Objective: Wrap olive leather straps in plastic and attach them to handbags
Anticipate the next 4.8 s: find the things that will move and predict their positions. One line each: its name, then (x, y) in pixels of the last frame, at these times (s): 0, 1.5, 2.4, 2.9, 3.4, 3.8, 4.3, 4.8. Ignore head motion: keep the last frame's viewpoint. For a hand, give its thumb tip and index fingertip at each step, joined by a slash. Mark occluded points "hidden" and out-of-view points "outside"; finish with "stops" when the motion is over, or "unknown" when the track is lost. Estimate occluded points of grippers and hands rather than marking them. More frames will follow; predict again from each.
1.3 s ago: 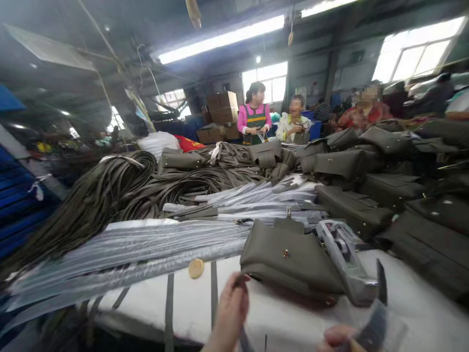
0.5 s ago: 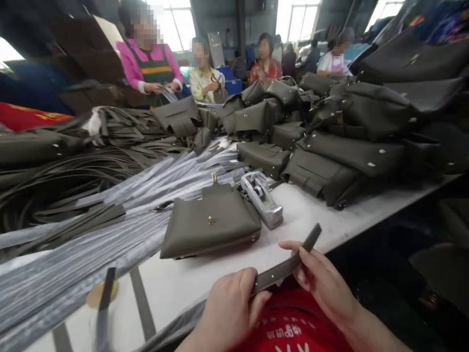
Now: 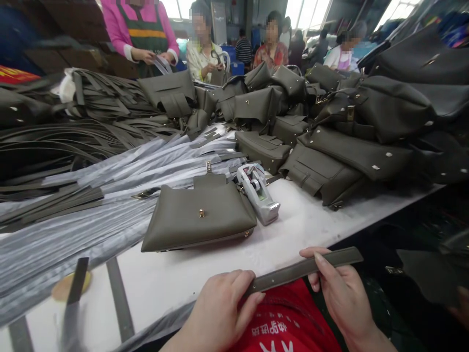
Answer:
olive leather strap in clear plastic sleeve: (187, 315) (179, 306) (251, 272) (176, 293) (171, 296) (169, 299) (182, 306) (220, 291)
left hand: (254, 293)/(253, 291) (236, 275)/(241, 278) (236, 279)/(242, 279) (221, 292)/(238, 275) (221, 291)/(236, 274) (220, 299)/(231, 287) (238, 302)/(247, 294) (226, 305)/(226, 289)
right hand: (316, 256)/(302, 254) (301, 244)/(286, 243) (308, 245)/(296, 247) (333, 266)/(319, 259) (324, 262)/(315, 253) (325, 262)/(317, 253) (314, 242)/(305, 238) (287, 248)/(276, 251)

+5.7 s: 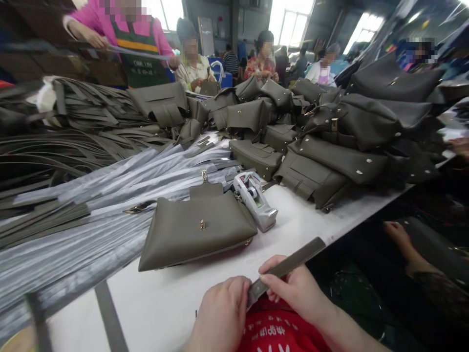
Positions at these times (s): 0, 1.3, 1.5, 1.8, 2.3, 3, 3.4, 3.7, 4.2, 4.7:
olive leather strap in clear plastic sleeve: (253, 293) outside outside outside outside outside outside (206, 340) outside outside
right hand: (262, 275)/(262, 274) (247, 280)/(230, 328) (250, 295)/(240, 320) (262, 295)/(251, 313) (262, 304)/(256, 301) (242, 273)/(240, 272) (233, 269)/(231, 272) (240, 275)/(237, 277) (238, 271)/(254, 288) (241, 271)/(257, 284)

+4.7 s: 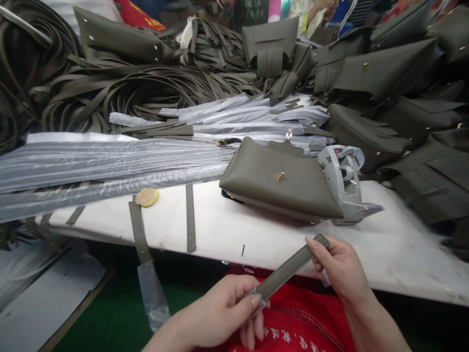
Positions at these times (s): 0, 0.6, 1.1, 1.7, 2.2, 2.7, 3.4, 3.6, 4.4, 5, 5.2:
olive leather strap in clear plastic sleeve: (255, 297) (252, 300) (261, 304) (200, 321) (258, 278) (257, 265) (271, 292) (278, 282) (295, 274) (299, 254) (305, 274)
left hand: (268, 294)/(260, 312) (270, 305)/(259, 316) (277, 308)/(265, 318) (260, 298)/(272, 291) (245, 284)/(261, 257) (257, 272)/(266, 253) (291, 258)/(303, 329) (301, 252)/(314, 314) (325, 245)/(305, 300) (275, 259)/(294, 238) (279, 269)/(299, 248)
right hand: (305, 240)/(316, 263) (312, 238)/(315, 259) (330, 240)/(327, 268) (332, 252)/(324, 260) (334, 264)/(324, 256) (350, 253)/(336, 246) (360, 229)/(371, 258) (372, 231)/(381, 261) (337, 231)/(334, 269) (329, 283)/(330, 281) (317, 286)/(315, 262)

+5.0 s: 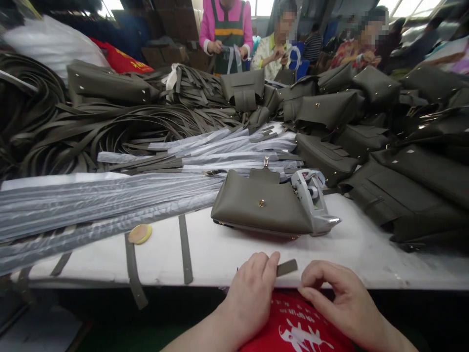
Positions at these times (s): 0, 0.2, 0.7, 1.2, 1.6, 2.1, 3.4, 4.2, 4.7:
olive leather strap in clear plastic sleeve: (282, 269) (287, 286) (265, 289) (267, 289) (282, 286) (258, 230) (217, 241) (216, 250) (192, 254)
olive handbag with gold clasp: (260, 205) (260, 205) (260, 205) (260, 205) (260, 205) (262, 205) (267, 238) (264, 249) (262, 251)
left hand: (264, 277)/(277, 255) (268, 285)/(282, 264) (257, 292)/(264, 259) (257, 294)/(264, 258) (283, 297)/(285, 296) (258, 224)/(261, 234) (297, 227)/(282, 249) (289, 238)/(293, 246) (299, 259)/(299, 258)
right hand: (302, 290)/(304, 288) (296, 294)/(294, 273) (314, 288)/(308, 284) (322, 285)/(317, 287) (306, 280)/(312, 284) (279, 203)/(286, 189) (283, 284)/(276, 290) (272, 295)/(267, 305) (314, 303)/(311, 300)

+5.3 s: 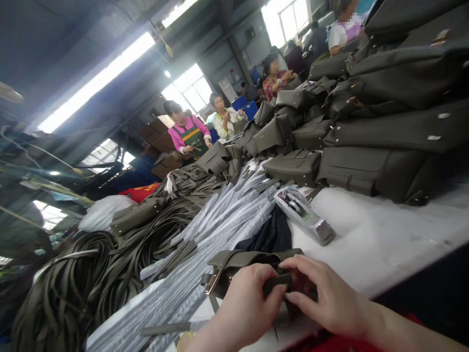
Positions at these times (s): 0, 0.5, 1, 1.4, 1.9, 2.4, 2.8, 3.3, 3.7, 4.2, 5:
olive leather strap in clear plastic sleeve: (202, 326) (202, 330) (183, 334) (273, 263) (274, 265) (197, 322) (197, 325) (196, 332) (200, 334) (222, 325) (217, 325)
olive handbag with gold clasp: (260, 288) (264, 282) (260, 277) (263, 280) (264, 277) (258, 272) (259, 274) (260, 278) (256, 288) (265, 281) (261, 275)
left hand: (279, 289)/(279, 299) (276, 279)/(279, 269) (263, 267)/(266, 275) (269, 264)/(273, 272) (268, 273)/(269, 278) (272, 278)/(276, 262) (282, 279)/(281, 266) (279, 279)/(280, 266) (287, 283)/(286, 272) (292, 283)/(285, 274) (281, 277)/(282, 272)
right hand: (291, 292)/(281, 274) (280, 263)/(284, 273) (284, 271)/(275, 257) (283, 272)/(273, 262) (284, 273)/(278, 268) (290, 271)/(281, 270) (288, 265)/(282, 271) (285, 266)/(285, 270) (283, 270)/(294, 275) (310, 262)/(319, 264) (308, 254)/(320, 271)

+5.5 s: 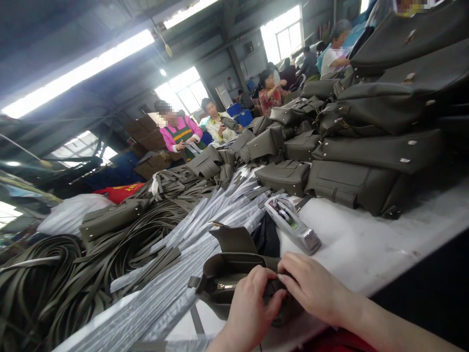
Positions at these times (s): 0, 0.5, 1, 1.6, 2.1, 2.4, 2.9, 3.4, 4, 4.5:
olive leather strap in clear plastic sleeve: (198, 345) (198, 343) (259, 289) (258, 290) (226, 340) outside (220, 338) (205, 298) (211, 266) (227, 284)
olive handbag with gold clasp: (248, 288) (251, 286) (257, 286) (254, 292) (235, 308) outside outside stops
left hand: (276, 294)/(277, 285) (274, 294)/(274, 285) (267, 292)/(263, 280) (266, 293)/(262, 279) (247, 265)/(256, 267) (195, 305)/(205, 319) outside (194, 307)/(198, 302) (108, 328)/(144, 317) (157, 338)/(163, 330)
right hand: (284, 274)/(283, 281) (282, 264)/(297, 279) (281, 283)/(286, 284) (279, 282)/(286, 287) (277, 270)/(280, 273) (255, 279)/(253, 269) (230, 316)/(248, 312) (219, 324)/(191, 294) (257, 242)/(254, 240) (257, 280)/(212, 236)

